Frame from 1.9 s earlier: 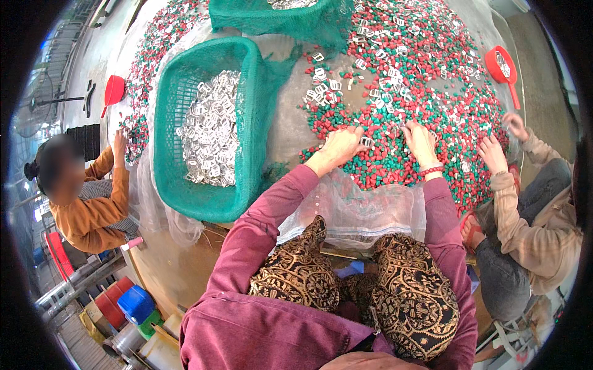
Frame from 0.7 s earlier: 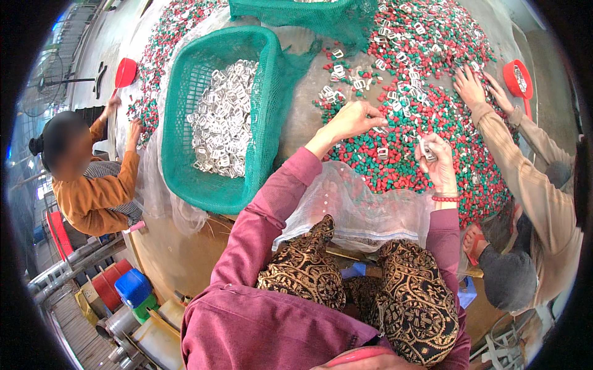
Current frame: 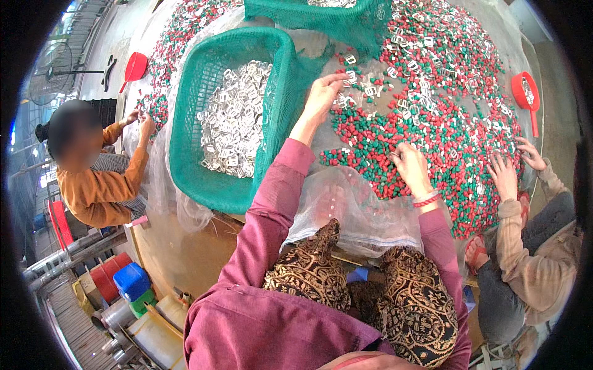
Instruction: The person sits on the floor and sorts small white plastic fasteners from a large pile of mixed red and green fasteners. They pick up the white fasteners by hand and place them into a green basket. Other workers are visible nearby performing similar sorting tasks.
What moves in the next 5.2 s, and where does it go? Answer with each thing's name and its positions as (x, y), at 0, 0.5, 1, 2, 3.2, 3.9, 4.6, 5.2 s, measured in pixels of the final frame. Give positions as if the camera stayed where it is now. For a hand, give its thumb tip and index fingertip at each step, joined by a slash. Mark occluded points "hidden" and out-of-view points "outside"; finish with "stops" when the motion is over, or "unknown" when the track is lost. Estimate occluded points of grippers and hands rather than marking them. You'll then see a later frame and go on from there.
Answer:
bunch of silvery white buckles: (443, 161) (431, 157) (421, 173) (427, 156) (428, 173) (438, 166) (447, 159) (411, 107)
bunch of silvery white buckles: hidden (357, 102) hidden hidden (383, 108) hidden hidden (368, 99)
left hand: (343, 82)/(347, 80) (361, 108)/(354, 104) (355, 101)/(354, 93) (390, 129)/(397, 127) (380, 111)/(383, 117) (385, 113)/(383, 107) (366, 105)/(363, 98) (376, 84)/(383, 79)
right hand: (393, 156)/(399, 153) (435, 152)/(431, 145) (418, 152)/(404, 140) (433, 141)/(427, 136) (435, 146)/(425, 144) (421, 118)/(425, 108) (452, 144)/(448, 138) (414, 111)/(414, 102)

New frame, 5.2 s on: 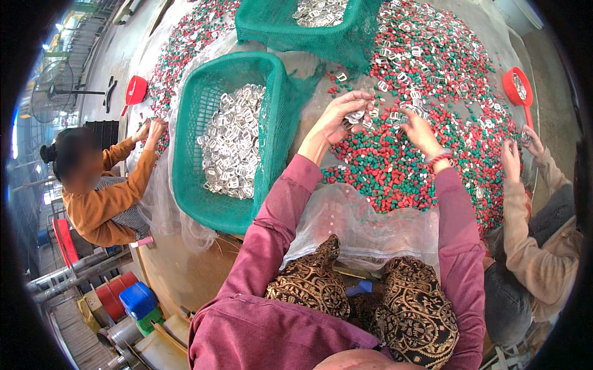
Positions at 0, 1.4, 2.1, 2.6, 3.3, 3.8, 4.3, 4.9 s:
bunch of silvery white buckles: (400, 118) (388, 133) hidden hidden hidden hidden hidden hidden
bunch of silvery white buckles: (355, 117) (375, 159) hidden hidden hidden hidden hidden hidden
bunch of silvery white buckles: hidden hidden hidden hidden hidden hidden (439, 151) (411, 140)
left hand: (361, 100)/(368, 95) (365, 129)/(384, 136) (343, 148)/(339, 142) (352, 151)/(349, 151) (371, 115)/(365, 109) (397, 132)/(398, 133) (392, 142)/(385, 139) (369, 157)/(367, 156)
right hand: (403, 122)/(402, 113) (403, 154)/(399, 135) (403, 154)/(400, 148) (395, 134)/(396, 130) (402, 119)/(405, 109) (414, 171)/(415, 167) (439, 133)/(434, 140) (418, 122)/(399, 120)

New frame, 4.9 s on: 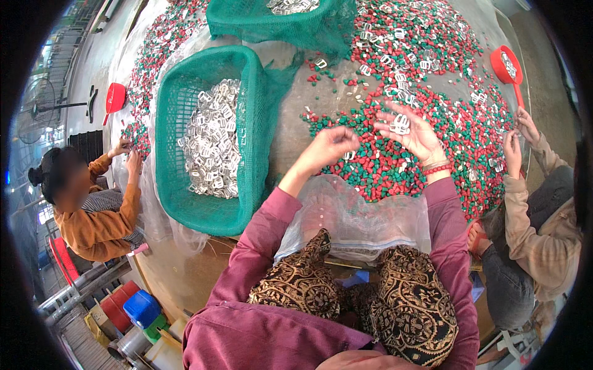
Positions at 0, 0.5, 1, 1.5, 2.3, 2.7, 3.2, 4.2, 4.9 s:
bunch of silvery white buckles: (400, 125) (429, 140) (411, 148) (396, 154) hidden hidden (428, 138) hidden hidden
bunch of silvery white buckles: hidden (358, 150) (358, 144) (357, 138) (362, 138) (365, 138) (373, 156) hidden hidden
left hand: (357, 145)/(355, 143) (361, 140)/(363, 151) (397, 115)/(386, 110) (376, 129)/(376, 128) (385, 137)/(382, 127) (372, 113)/(371, 128) (372, 124)/(395, 128) (368, 88)/(362, 90) (345, 8)/(340, 9)
right hand: (407, 106)/(387, 104) (434, 135)/(433, 113) (415, 143)/(417, 129) (391, 163)/(393, 159) (447, 155)/(452, 134) (435, 143)/(435, 137) (428, 145)/(428, 138) (453, 169)/(466, 141) (503, 212)/(506, 200)

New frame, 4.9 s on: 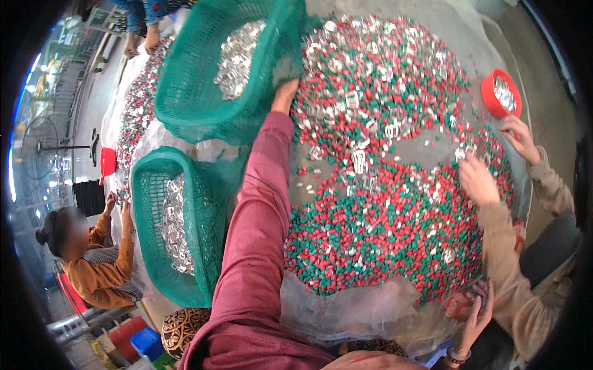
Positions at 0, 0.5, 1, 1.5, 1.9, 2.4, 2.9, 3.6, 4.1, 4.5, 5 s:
bunch of silvery white buckles: hidden hidden hidden hidden hidden (344, 274) (295, 281) (305, 270) hidden hidden hidden
left hand: (303, 68)/(303, 67) (375, 173)/(375, 158) (367, 232)/(365, 219) (321, 235)/(326, 206) (331, 238)/(332, 224) (350, 284)/(350, 263) (301, 270)/(306, 269) (320, 273)/(314, 264) (318, 282)/(315, 271) (320, 289)/(315, 276) (321, 292)/(319, 281)
right hand: (481, 297)/(489, 282) (398, 254)/(424, 213) (367, 247)/(374, 229) (352, 276)/(345, 238) (366, 255)/(379, 238) (363, 276)/(391, 248) (385, 277)/(387, 263) (369, 252)/(380, 231) (335, 282)/(333, 267) (336, 287)/(333, 291) (340, 277)/(335, 286)

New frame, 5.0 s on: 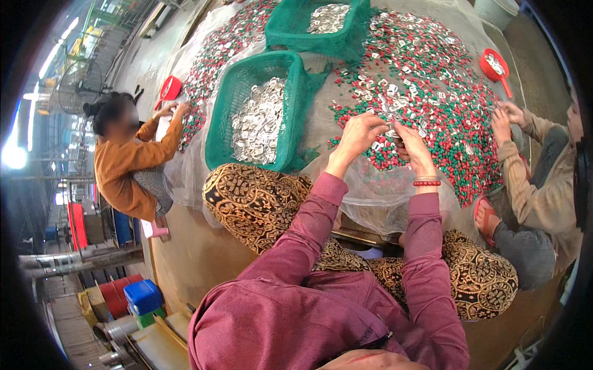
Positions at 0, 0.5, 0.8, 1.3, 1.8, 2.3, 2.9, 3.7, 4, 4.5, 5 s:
bunch of silvery white buckles: hidden hidden hidden hidden hidden hidden (371, 127) (377, 134) (378, 138) (381, 144) hidden
left hand: (386, 131)/(384, 126) (357, 122)/(367, 121) (345, 113)/(355, 107) (341, 110)/(336, 101) (371, 135)/(369, 134) (378, 130)/(376, 117) (373, 135)/(373, 110) (383, 129)/(386, 128) (382, 147)/(384, 144) (382, 147)/(393, 133) (386, 157)/(385, 148)
right hand: (398, 123)/(394, 136) (401, 118)/(390, 123) (382, 112)/(378, 107) (397, 140)/(398, 121) (401, 136)/(401, 136) (408, 140)/(413, 131) (388, 142)/(389, 137) (402, 150)/(404, 146) (401, 151)/(404, 144) (396, 158)/(398, 154) (434, 140)/(432, 138)

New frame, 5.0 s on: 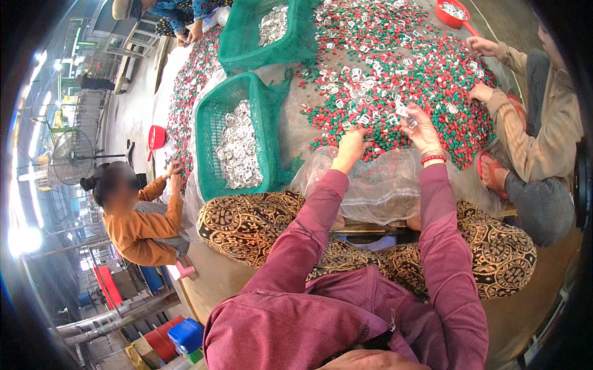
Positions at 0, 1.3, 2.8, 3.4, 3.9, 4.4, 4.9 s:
bunch of silvery white buckles: hidden (339, 117) (328, 105) (373, 108) (354, 119) (369, 110) (364, 108)
bunch of silvery white buckles: (408, 118) (405, 110) hidden (387, 123) (393, 122) (399, 121) (391, 117)
left hand: (370, 143)/(366, 134) (340, 100)/(343, 105) (331, 87)/(333, 90) (367, 95)/(378, 91) (357, 110)/(358, 107) (380, 107)/(380, 103) (375, 112)/(373, 100)
right hand: (410, 110)/(407, 109) (404, 95)/(402, 100) (373, 127)/(379, 123) (392, 108)/(382, 113) (380, 128)/(381, 125) (397, 111)/(392, 110) (390, 105)/(385, 103)

